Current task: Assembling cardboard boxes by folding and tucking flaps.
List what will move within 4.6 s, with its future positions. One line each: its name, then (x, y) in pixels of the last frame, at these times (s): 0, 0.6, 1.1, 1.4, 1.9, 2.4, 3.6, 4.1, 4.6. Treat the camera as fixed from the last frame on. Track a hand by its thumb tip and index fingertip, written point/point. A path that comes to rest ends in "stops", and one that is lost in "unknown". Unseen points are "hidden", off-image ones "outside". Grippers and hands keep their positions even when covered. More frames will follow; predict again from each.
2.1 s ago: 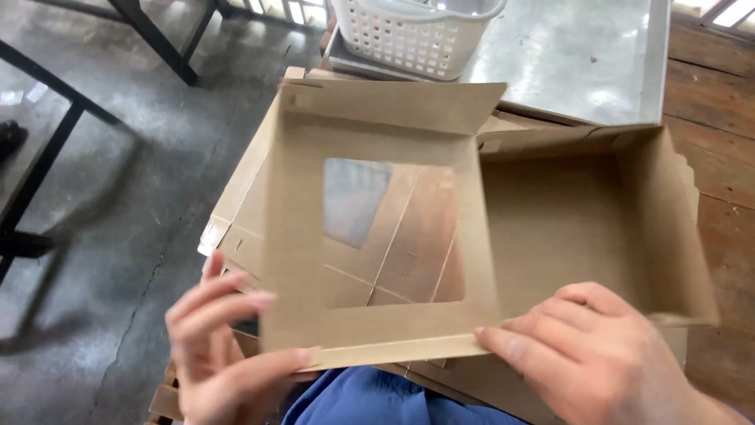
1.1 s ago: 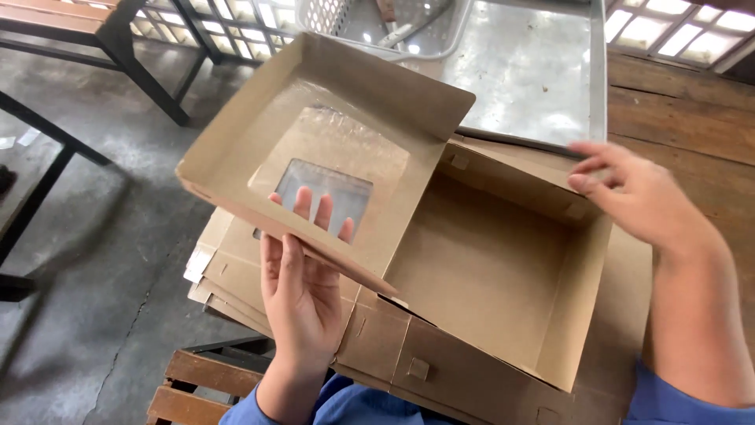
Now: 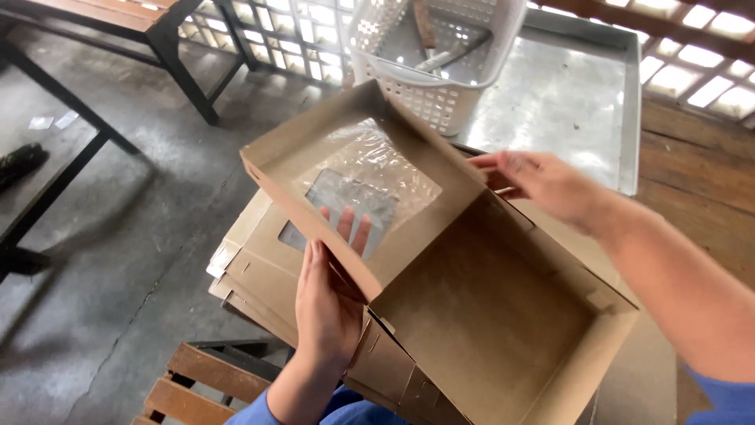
brown cardboard box with window lid: (431, 248) (432, 238) (445, 234) (446, 239) (438, 216) (460, 235) (538, 289) (497, 294) (504, 289)
left hand: (314, 242)/(323, 209) (285, 202)/(310, 167) (305, 209)/(330, 173) (308, 213)/(333, 179) (373, 281)/(293, 184) (399, 261)/(343, 184) (425, 320)/(421, 281) outside/(474, 331) outside/(479, 351)
right hand: (498, 155)/(469, 167) (450, 123)/(447, 150) (405, 65)/(425, 84) (425, 74)/(436, 91) (446, 96)/(442, 71) (525, 141)/(526, 142) (600, 249)/(589, 168) (637, 315)/(592, 251) (626, 318)/(603, 236)

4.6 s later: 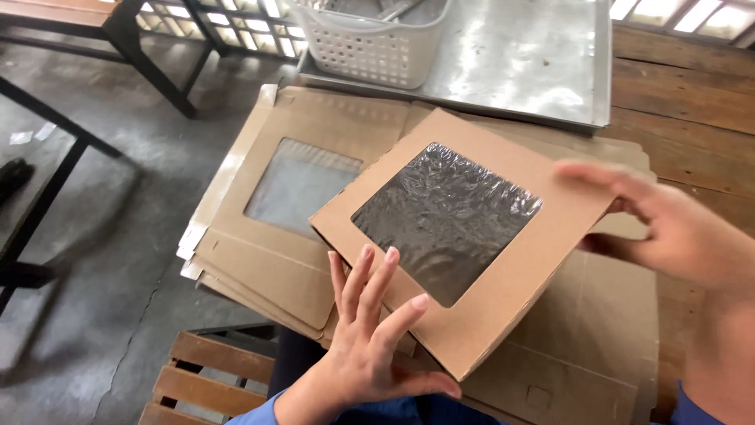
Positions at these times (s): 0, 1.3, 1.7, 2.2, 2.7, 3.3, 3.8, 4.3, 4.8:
brown cardboard box with window lid: (458, 236) (379, 176) (426, 214) (432, 217) (430, 233) (417, 207) (406, 200) (403, 200) (405, 210)
left hand: (462, 398)/(427, 298) (214, 153)/(238, 105) (300, 278)/(286, 188) (331, 279)/(302, 189) (384, 403)/(319, 266) (380, 307)/(323, 246) (373, 333)/(320, 231) (343, 290)/(326, 236) (363, 294)/(351, 228)
right hand: (586, 252)/(557, 170) (456, 126)/(449, 120) (463, 159)/(451, 137) (444, 161)/(431, 115) (512, 221)/(474, 138) (532, 250)/(517, 152) (509, 273)/(506, 185) (521, 253)/(501, 201) (505, 283)/(513, 208)

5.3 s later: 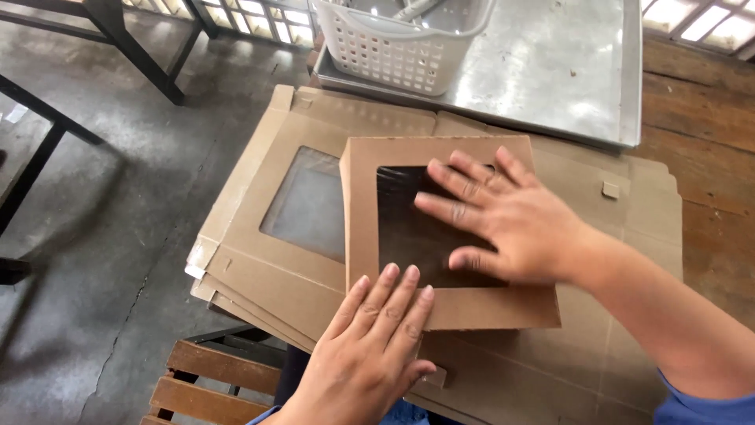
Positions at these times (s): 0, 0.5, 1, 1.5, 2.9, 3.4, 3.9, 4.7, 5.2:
brown cardboard box with window lid: (448, 233) (448, 234) (432, 245) (436, 247) (435, 248) (436, 253) (435, 257) (435, 251) (441, 260)
left hand: (442, 363)/(430, 291) (401, 248)/(390, 180) (389, 136)/(404, 141) (383, 131)/(392, 141) (383, 136)/(401, 142) (383, 141)/(397, 144) (357, 230)/(352, 176) (376, 123)/(391, 143) (355, 273)/(359, 212)
right hand: (448, 260)/(417, 198) (497, 134)/(483, 144) (470, 170)/(451, 137) (422, 162)/(398, 135) (466, 177)/(453, 146) (519, 242)/(517, 181) (510, 339)/(541, 230) (542, 185)/(522, 172) (550, 219)/(550, 164)

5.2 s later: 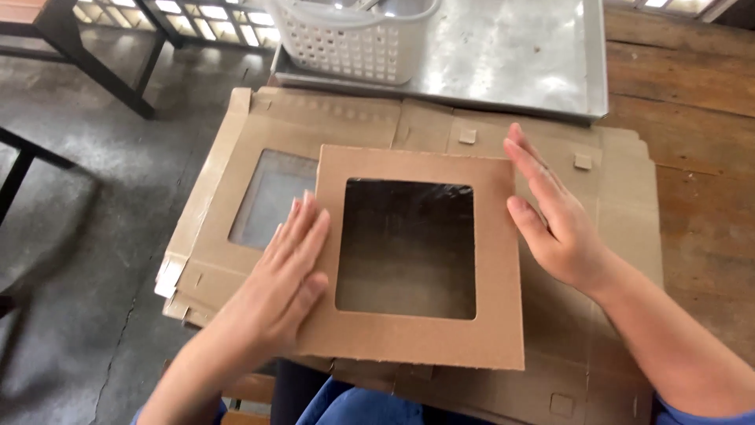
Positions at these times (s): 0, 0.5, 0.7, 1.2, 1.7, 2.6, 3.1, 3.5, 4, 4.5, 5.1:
brown cardboard box with window lid: (409, 254) (407, 265) (422, 269) (444, 286) (447, 272) (453, 271) (456, 262) (460, 260) (460, 256) (455, 265) (454, 266)
left hand: (322, 276)/(322, 213) (315, 334)/(312, 265) (351, 357)/(328, 280) outside/(348, 298) (390, 369)/(362, 297) (386, 361)/(343, 273) (384, 207)/(379, 151) (402, 214)/(395, 152) (432, 221)/(415, 156) (386, 298)/(361, 225) (403, 371)/(377, 289)
right hand: (518, 200)/(511, 144) (501, 406)/(493, 307) (481, 374)/(496, 324) outside/(352, 385) (470, 419)/(500, 348) (456, 227)/(451, 155) (454, 217)/(476, 133) (409, 243)/(413, 153) (410, 235)/(419, 152) (538, 300)/(527, 208) (462, 397)/(520, 316)

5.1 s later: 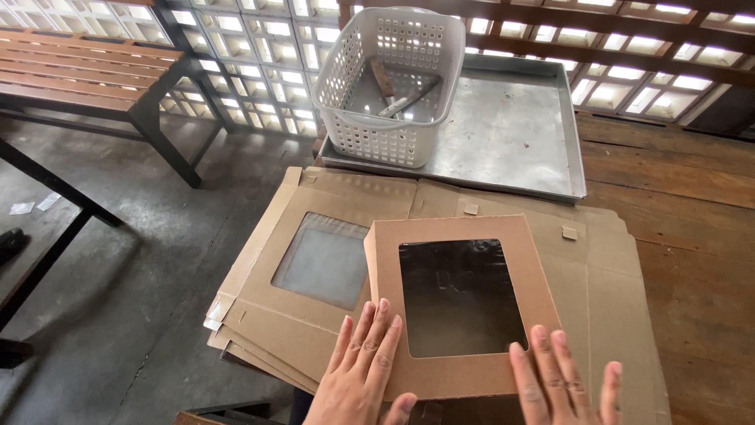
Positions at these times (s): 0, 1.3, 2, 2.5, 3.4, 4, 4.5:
brown cardboard box with window lid: (462, 303) (471, 287) (469, 285) (493, 311) (527, 341) (610, 362) (602, 364)
left hand: (419, 396)/(399, 319) (414, 364)/(378, 280) (397, 253)/(390, 222) (422, 268)/(403, 234) (455, 269)/(451, 241) (506, 199)/(510, 173) (474, 199)/(490, 201)
right hand: outside/(518, 345) (540, 287)/(541, 241) (527, 235)/(519, 207) (547, 293)/(529, 259) (617, 390)/(610, 338) (726, 423)/(708, 380) outside/(709, 384)

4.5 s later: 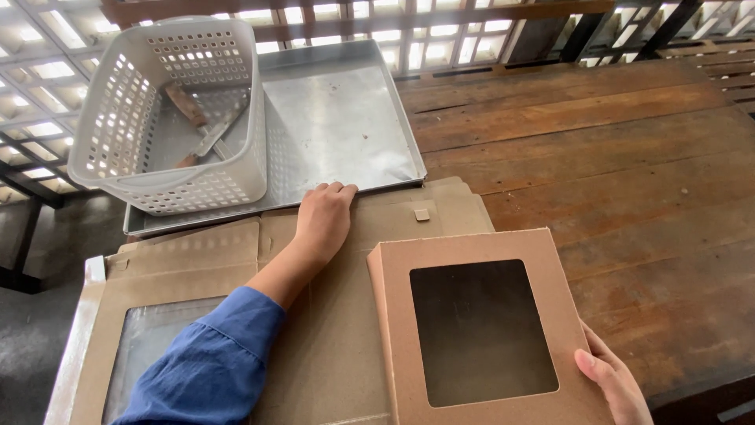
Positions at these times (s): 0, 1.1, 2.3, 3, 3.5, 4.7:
brown cardboard box with window lid: (481, 334) (534, 286) (541, 144) (527, 132) (494, 116) (457, 91)
left hand: (328, 211)/(345, 206) (381, 225)/(369, 186) (412, 260)/(418, 211) (412, 259)/(417, 211) (412, 258)/(413, 215) (412, 260)/(412, 218)
right hand: (581, 352)/(561, 314) (631, 287)/(593, 270) (614, 136)/(601, 142) (594, 177)/(616, 126) (555, 143)/(565, 117) (500, 130)/(513, 103)

